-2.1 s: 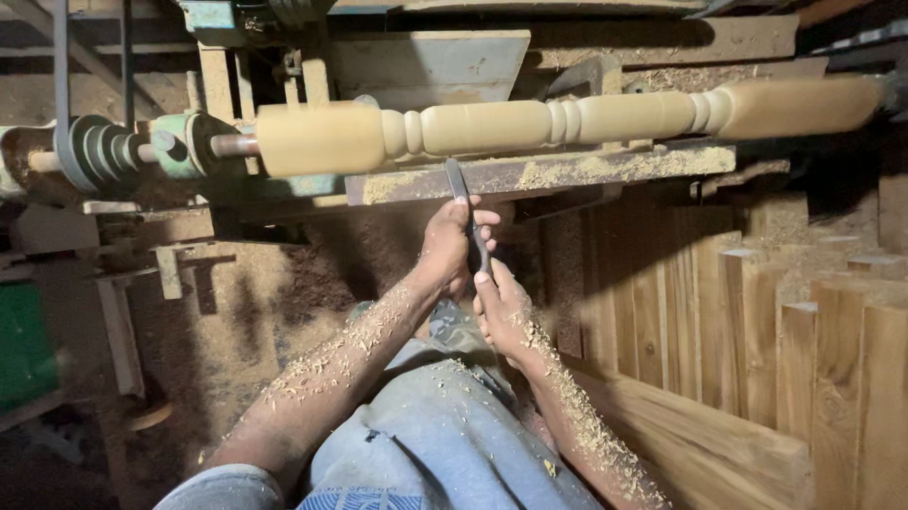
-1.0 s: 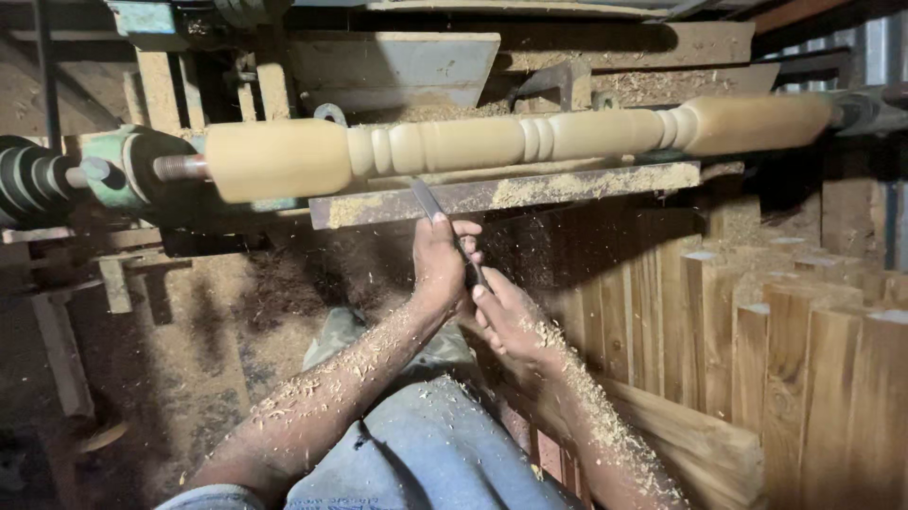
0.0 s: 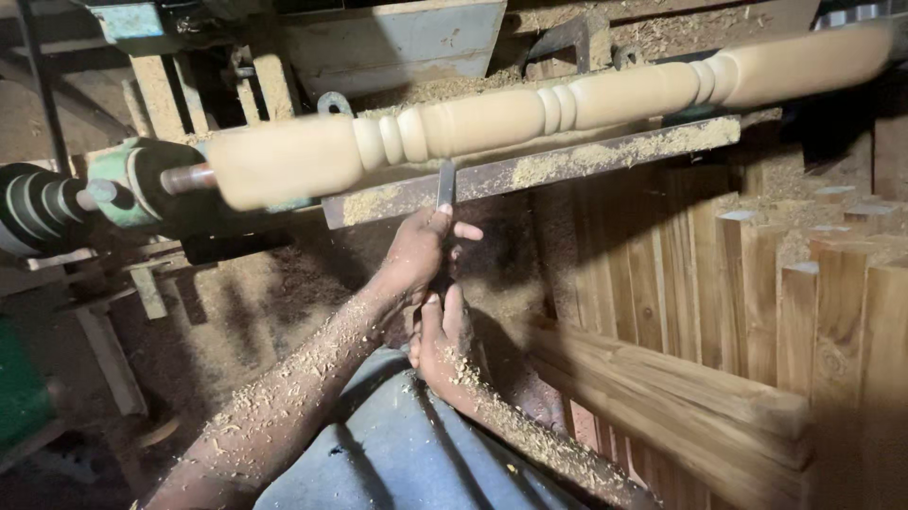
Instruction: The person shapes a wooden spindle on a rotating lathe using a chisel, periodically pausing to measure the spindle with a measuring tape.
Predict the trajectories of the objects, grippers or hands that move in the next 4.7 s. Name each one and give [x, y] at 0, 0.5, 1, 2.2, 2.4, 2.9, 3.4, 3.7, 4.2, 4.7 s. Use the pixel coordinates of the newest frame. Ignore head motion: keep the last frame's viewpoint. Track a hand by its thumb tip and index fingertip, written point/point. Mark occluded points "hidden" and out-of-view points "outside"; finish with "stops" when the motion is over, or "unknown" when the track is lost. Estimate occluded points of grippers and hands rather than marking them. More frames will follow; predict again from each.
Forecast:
left hand: [443, 209]/[455, 223] [435, 193]/[465, 213] [425, 198]/[438, 206] [438, 203]/[452, 223] [436, 201]/[450, 221] [410, 195]/[438, 210] [405, 188]/[436, 208] [405, 188]/[436, 207] [408, 189]/[437, 209] [415, 193]/[444, 210]
right hand: [431, 300]/[426, 303] [463, 285]/[459, 282] [460, 280]/[455, 287] [447, 299]/[444, 289] [463, 290]/[457, 287] [462, 274]/[453, 266] [457, 272]/[445, 266] [456, 272]/[445, 269] [456, 272]/[445, 265] [444, 281]/[433, 284]

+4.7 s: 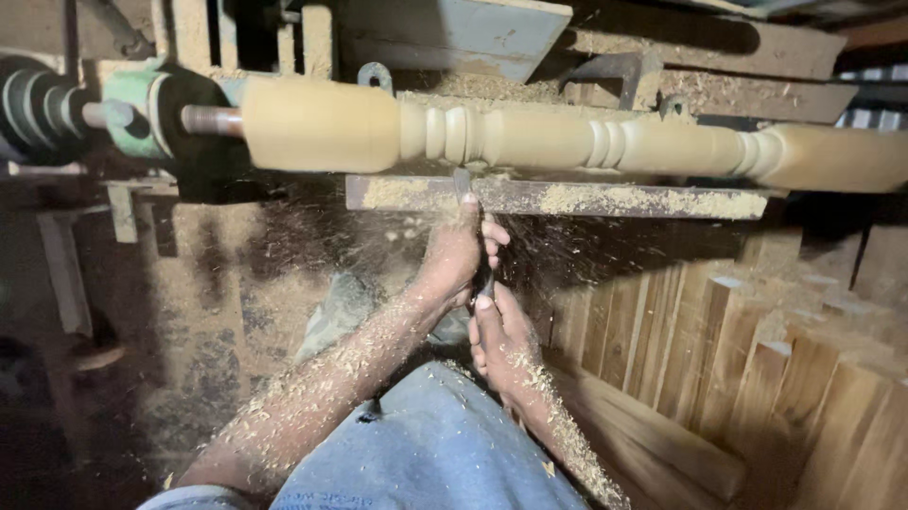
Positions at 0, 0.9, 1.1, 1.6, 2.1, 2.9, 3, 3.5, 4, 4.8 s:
flat steel turning chisel: [482, 264] [498, 272] [492, 274] [468, 273] [485, 273] [501, 259] [499, 258] [492, 261] [480, 265] [465, 268]
left hand: [468, 197]/[492, 221] [477, 205]/[500, 232] [479, 206]/[501, 229] [483, 210]/[495, 242] [489, 218]/[507, 239] [474, 207]/[495, 222] [474, 206]/[498, 218] [465, 205]/[492, 222] [469, 205]/[493, 224] [467, 207]/[487, 236]
right hand: [484, 296]/[467, 295] [503, 304]/[492, 288] [492, 307]/[485, 292] [446, 310]/[435, 298] [468, 311]/[458, 307] [507, 291]/[493, 288] [503, 292]/[488, 292] [498, 293]/[482, 287] [475, 298]/[462, 303] [449, 303]/[436, 303]

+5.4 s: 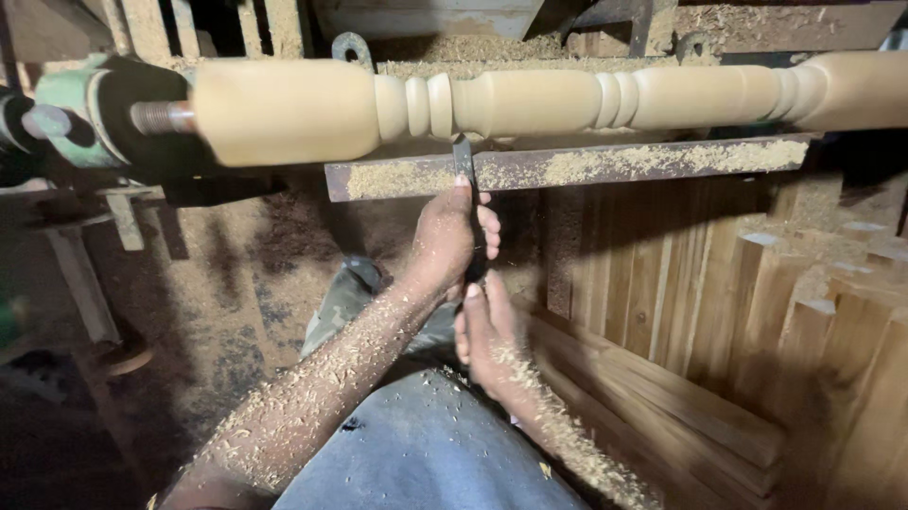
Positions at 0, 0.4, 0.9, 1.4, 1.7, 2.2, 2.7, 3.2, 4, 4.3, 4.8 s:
flat steel turning chisel: [477, 249] [481, 257] [612, 269] [718, 226] [729, 223] [725, 216] [706, 218] [751, 204] [705, 216] [722, 217] [741, 205]
left hand: [459, 179]/[486, 201] [467, 179]/[493, 209] [598, 206]/[617, 213] [749, 163]/[760, 192] [742, 157]/[761, 182] [717, 155]/[747, 181] [745, 146]/[763, 174] [736, 147]/[758, 172] [735, 150]/[741, 185] [724, 152]/[737, 194] [724, 147]/[732, 162]
right hand: [469, 286]/[457, 291] [473, 293]/[461, 296] [618, 310]/[603, 302] [690, 274]/[696, 255] [718, 249]/[701, 250] [726, 246]/[706, 245] [685, 253]/[683, 243] [761, 231]/[743, 205] [679, 251]/[667, 244] [716, 248]/[698, 252] [754, 232]/[734, 205]

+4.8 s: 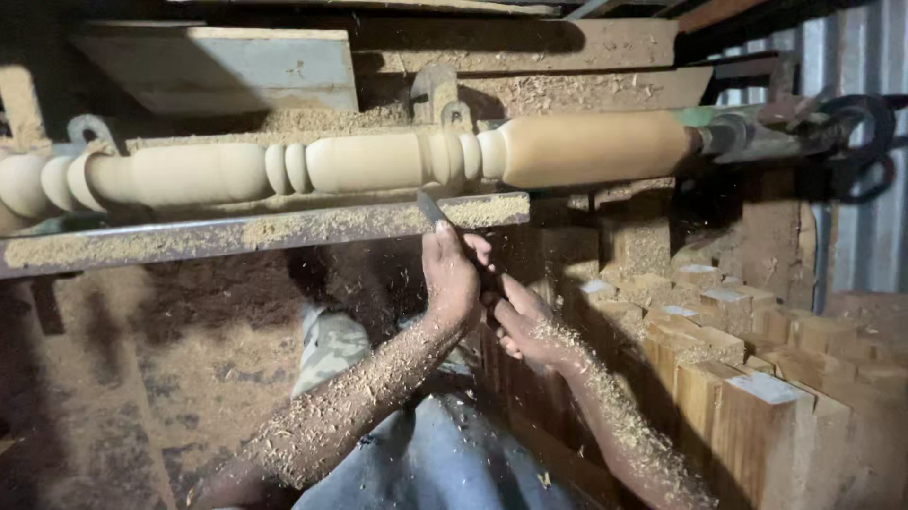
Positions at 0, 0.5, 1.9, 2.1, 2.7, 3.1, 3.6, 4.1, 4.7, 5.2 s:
flat steel turning chisel: [480, 276] [475, 281] [458, 287] [462, 288] [461, 293] [458, 291] [466, 288] [483, 281] [458, 292] [455, 289]
left hand: [441, 223]/[462, 235] [442, 221]/[470, 242] [462, 224]/[477, 261] [463, 225]/[481, 257] [463, 230]/[477, 257] [464, 226]/[477, 261] [462, 224]/[477, 256] [446, 220]/[470, 241] [445, 222]/[463, 245] [461, 221]/[475, 253]
right hand: [496, 304]/[489, 273] [489, 310]/[479, 270] [435, 358]/[445, 327] [449, 340]/[454, 321] [449, 336]/[457, 311] [456, 328]/[464, 307] [469, 318]/[469, 298] [494, 310]/[486, 287] [454, 325]/[455, 329] [446, 313]/[440, 301]

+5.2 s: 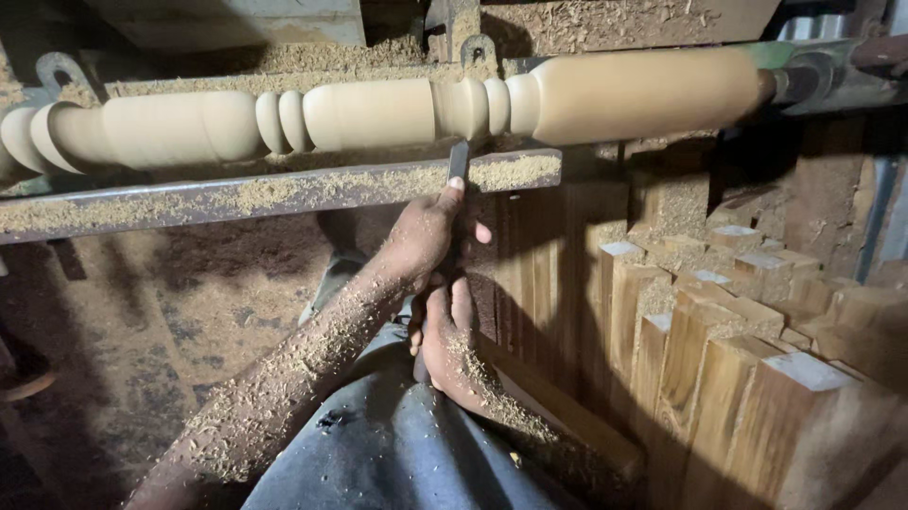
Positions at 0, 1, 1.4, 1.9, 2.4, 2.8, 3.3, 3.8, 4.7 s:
flat steel turning chisel: [447, 258] [475, 238] [465, 243] [462, 247] [447, 257] [458, 257] [438, 252] [466, 268] [431, 267]
left hand: [455, 181]/[471, 217] [444, 179]/[468, 200] [431, 178]/[458, 206] [434, 175]/[464, 213] [449, 182]/[468, 213] [450, 179]/[476, 203] [456, 180]/[472, 219] [454, 183]/[477, 230] [430, 190]/[452, 219]
right hand: [436, 283]/[432, 269] [483, 269]/[475, 248] [472, 268]/[460, 256] [464, 275]/[457, 268] [435, 281]/[430, 282] [456, 283]/[449, 283] [402, 324]/[425, 282] [461, 291]/[452, 283] [425, 287]/[425, 281]

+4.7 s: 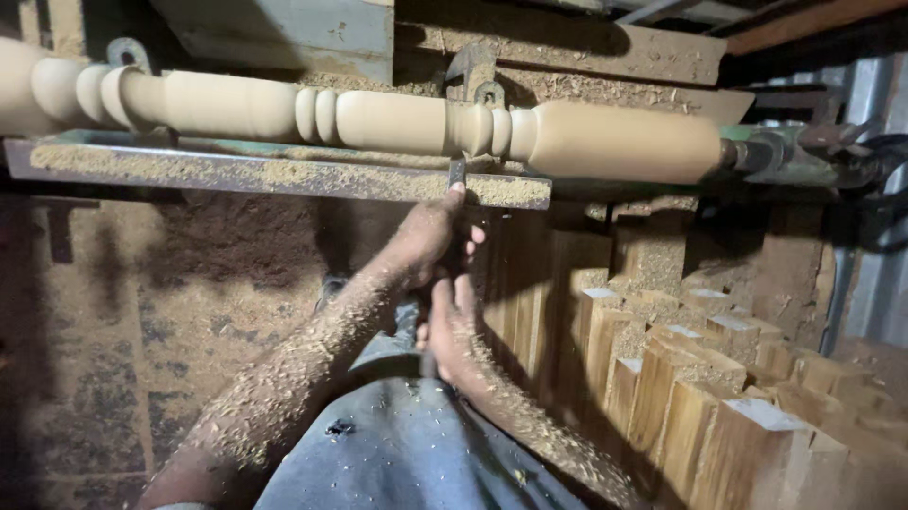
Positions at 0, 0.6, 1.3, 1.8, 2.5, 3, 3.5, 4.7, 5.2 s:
flat steel turning chisel: [447, 262] [265, 282] outside hidden hidden hidden hidden hidden hidden
blue tape measure: hidden hidden outside outside outside outside outside [512, 43] [513, 41]
left hand: [458, 188]/[474, 218] [56, 289]/[102, 283] outside outside outside unknown
right hand: [439, 282]/[437, 279] [281, 328]/[288, 294] outside outside [239, 202]/[255, 194] [262, 196]/[277, 194] [255, 197]/[271, 194] [511, 152]/[516, 154] [514, 147]/[518, 151]

